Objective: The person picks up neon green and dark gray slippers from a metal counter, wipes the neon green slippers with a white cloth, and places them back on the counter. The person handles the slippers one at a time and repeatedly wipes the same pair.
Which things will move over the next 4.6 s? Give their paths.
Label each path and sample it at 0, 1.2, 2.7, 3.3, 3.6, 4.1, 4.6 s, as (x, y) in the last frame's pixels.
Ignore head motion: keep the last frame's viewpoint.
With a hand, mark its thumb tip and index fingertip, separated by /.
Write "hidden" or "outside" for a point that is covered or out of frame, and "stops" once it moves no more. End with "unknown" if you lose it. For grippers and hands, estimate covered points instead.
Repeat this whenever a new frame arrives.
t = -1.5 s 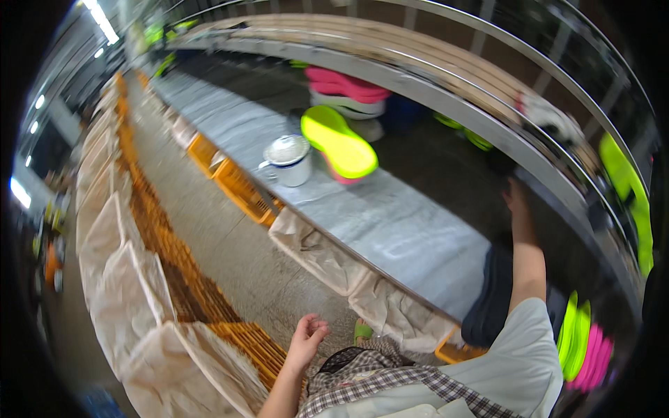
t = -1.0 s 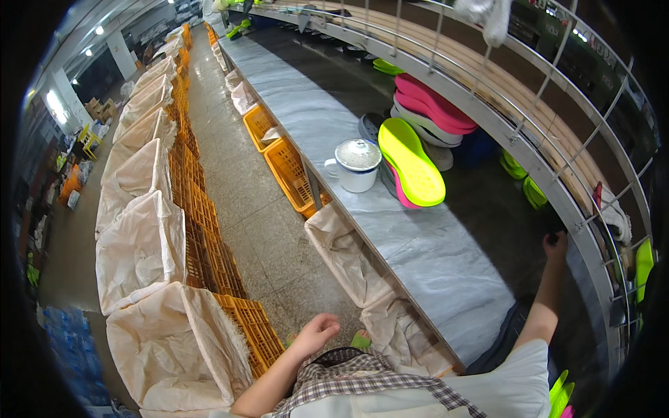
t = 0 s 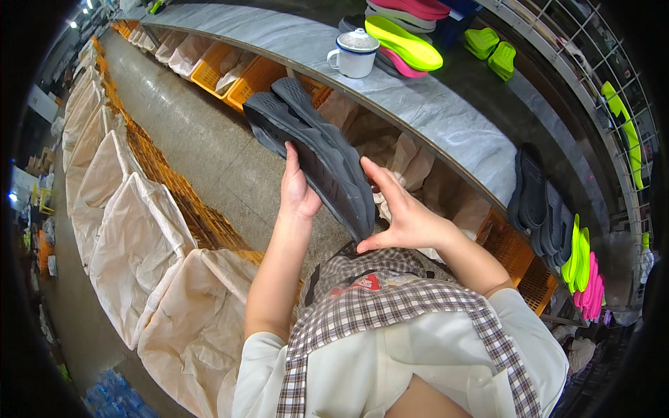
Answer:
pair of dark gray slipper soles: (316, 155) (317, 146) (336, 155) (348, 161) (386, 150) (506, 165) (499, 166)
left hand: (286, 143)/(320, 132) (316, 160)/(324, 138) (331, 179)/(328, 152) (338, 185)/(334, 152) (379, 178)/(349, 143) (369, 186)/(366, 177) (382, 182)/(379, 177)
right hand: (363, 257)/(363, 161) (350, 182)/(342, 140) (382, 187)/(366, 166) (386, 191)/(372, 169) (399, 191)/(411, 149) (513, 170)/(508, 164) (511, 174)/(517, 156)

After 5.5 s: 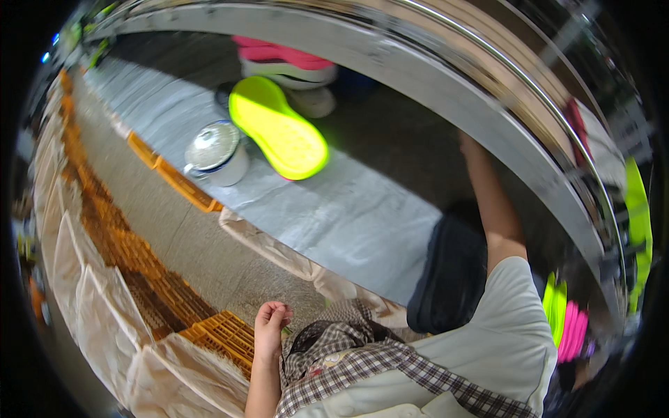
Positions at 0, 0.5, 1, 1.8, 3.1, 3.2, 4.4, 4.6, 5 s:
pair of neon green slipper soles: (462, 107) (462, 108) (225, 333) (157, 390) (138, 358) (138, 357) (124, 220) (117, 213) (97, 203)
white enamel mug lid: (212, 144) (212, 144) (212, 144) (212, 144) (212, 144) (212, 144) (213, 146) (208, 134) (192, 115)
left hand: (281, 307)/(281, 305) (275, 310)/(276, 308) (234, 317)/(233, 277) (165, 330)/(180, 316) (149, 329)/(157, 319) (148, 329)/(155, 318) (134, 226)/(145, 215) (128, 217)/(140, 206) (115, 207)/(128, 198)
right hand: (455, 115)/(454, 115) (481, 114)/(471, 110) (333, 362)/(327, 305) outside/(187, 375) (211, 345)/(206, 333) (215, 337)/(212, 326) (218, 144)/(228, 135) (220, 123)/(230, 116) (204, 107)/(212, 99)

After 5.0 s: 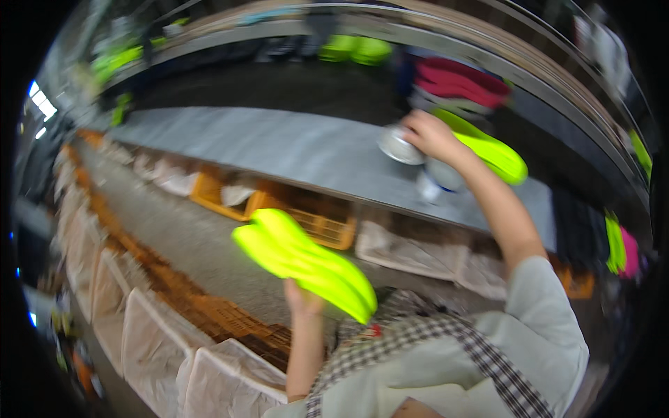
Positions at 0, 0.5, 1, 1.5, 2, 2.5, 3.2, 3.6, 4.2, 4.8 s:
pair of neon green slipper soles: (306, 263) (281, 262) (235, 285) (186, 299) (132, 263) (102, 228) (88, 194) (85, 176) (92, 136) (95, 127)
white enamel mug lid: (401, 145) (404, 160) (398, 160) (398, 160) hidden hidden hidden hidden hidden hidden
left hand: (287, 266)/(302, 250) (263, 266)/(278, 249) (221, 290)/(231, 273) (176, 306)/(178, 291) (126, 270)/(129, 260) (97, 234)/(101, 227) (85, 198)/(88, 193) (82, 178)/(85, 174) (89, 139)/(94, 134) (93, 125)/(97, 121)
right hand: (408, 137)/(409, 130) (410, 152)/(409, 149) (291, 207)/(298, 200) (220, 241)/(223, 236) (146, 205)/(149, 204) (115, 183)/(117, 181) (83, 145)/(81, 140) (74, 114)/(71, 111) (80, 92)/(78, 90) (80, 89)/(81, 89)

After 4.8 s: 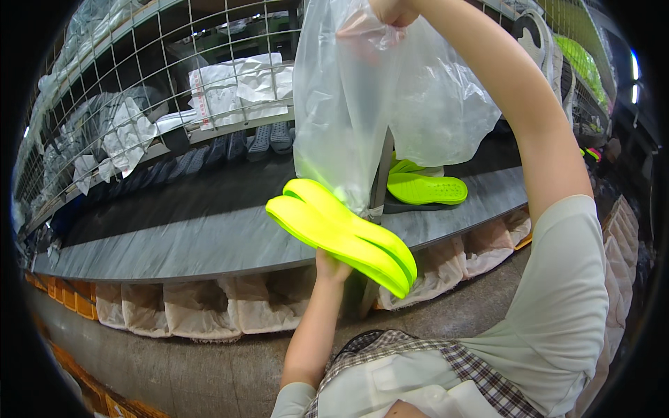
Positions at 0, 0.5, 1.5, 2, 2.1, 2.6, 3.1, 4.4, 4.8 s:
pair of neon green slipper soles: (343, 235) (317, 168) (310, 193) (332, 261) (344, 271) (463, 262) (535, 238) (579, 183) (574, 175)
small white cloth: hidden hidden hidden (498, 26) (533, 87) (553, 263) (554, 298) (598, 206) (595, 184)
translucent plastic bag: (376, 99) (362, 68) (357, 78) (380, 77) (380, 77) (380, 77) hidden hidden hidden
left hand: (322, 234)/(340, 215) (289, 165)/(314, 143) (279, 187)/(303, 168) (313, 254)/(332, 241) (325, 266)/(345, 256) (457, 249)/(463, 251) (535, 227)/(536, 234) (577, 177)/(577, 180) (573, 170)/(571, 172)
right hand: (349, 32)/(346, 38) (356, 69)/(353, 74) outside/(352, 0) (519, 5)/(505, 4) (548, 55)/(525, 47) (562, 243)/(561, 251) (559, 287)/(557, 290) (597, 202)/(596, 202) (595, 182)/(594, 182)

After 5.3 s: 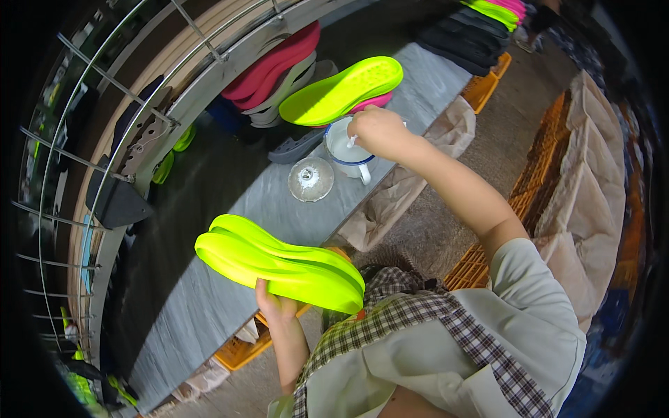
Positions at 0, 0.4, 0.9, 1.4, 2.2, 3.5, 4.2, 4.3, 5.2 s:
pair of neon green slipper soles: (280, 264) (275, 269) (278, 273) (287, 279) (290, 283) (300, 277) (303, 273) (303, 273) (294, 280)
small white cloth: (353, 141) (352, 132) (345, 156) (342, 286) (347, 285) (362, 305) (354, 292) (361, 302) (374, 296)
left hand: (256, 274)/(267, 254) (243, 272)/(255, 251) (242, 272)/(262, 251) (253, 278)/(272, 257) (261, 281)/(279, 263) (265, 268)/(289, 250) (272, 265)/(294, 249) (272, 264)/(292, 249) (264, 276)/(284, 258)
right hand: (361, 141)/(358, 136) (363, 134)/(358, 130) (342, 163)/(333, 152) (339, 292)/(337, 286) (349, 299)/(350, 293) (358, 313)/(353, 306) (359, 299)/(355, 293) (362, 309)/(356, 305) (362, 308)/(358, 301)

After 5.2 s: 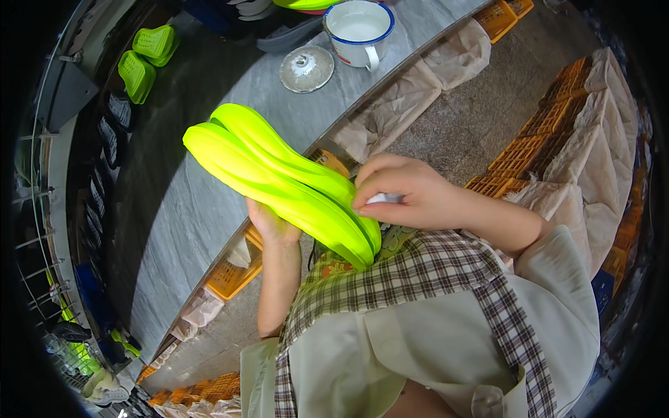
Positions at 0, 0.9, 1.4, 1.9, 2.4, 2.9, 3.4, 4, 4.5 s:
pair of neon green slipper soles: (282, 183) (285, 177) (286, 179) (288, 177) (277, 185) (286, 182) (283, 178) (247, 192) (236, 198)
small white cloth: (382, 199) (382, 194) (390, 202) (378, 187) (391, 185) (374, 184) (379, 191) (334, 91) (270, 91)
left hand: (246, 180)/(270, 156) (248, 176)/(272, 152) (248, 177)/(272, 154) (251, 176)/(276, 152) (245, 183)/(269, 162) (254, 177)/(276, 159) (252, 175)/(274, 153) (225, 187)/(244, 162) (207, 204)/(218, 180)
right hand: (366, 214)/(361, 204) (361, 208)/(363, 199) (368, 214)/(370, 207) (366, 205)/(368, 197) (376, 203)/(371, 191) (363, 209)/(370, 199) (362, 207)/(367, 197) (314, 76)/(310, 75) (338, 63)/(335, 44)

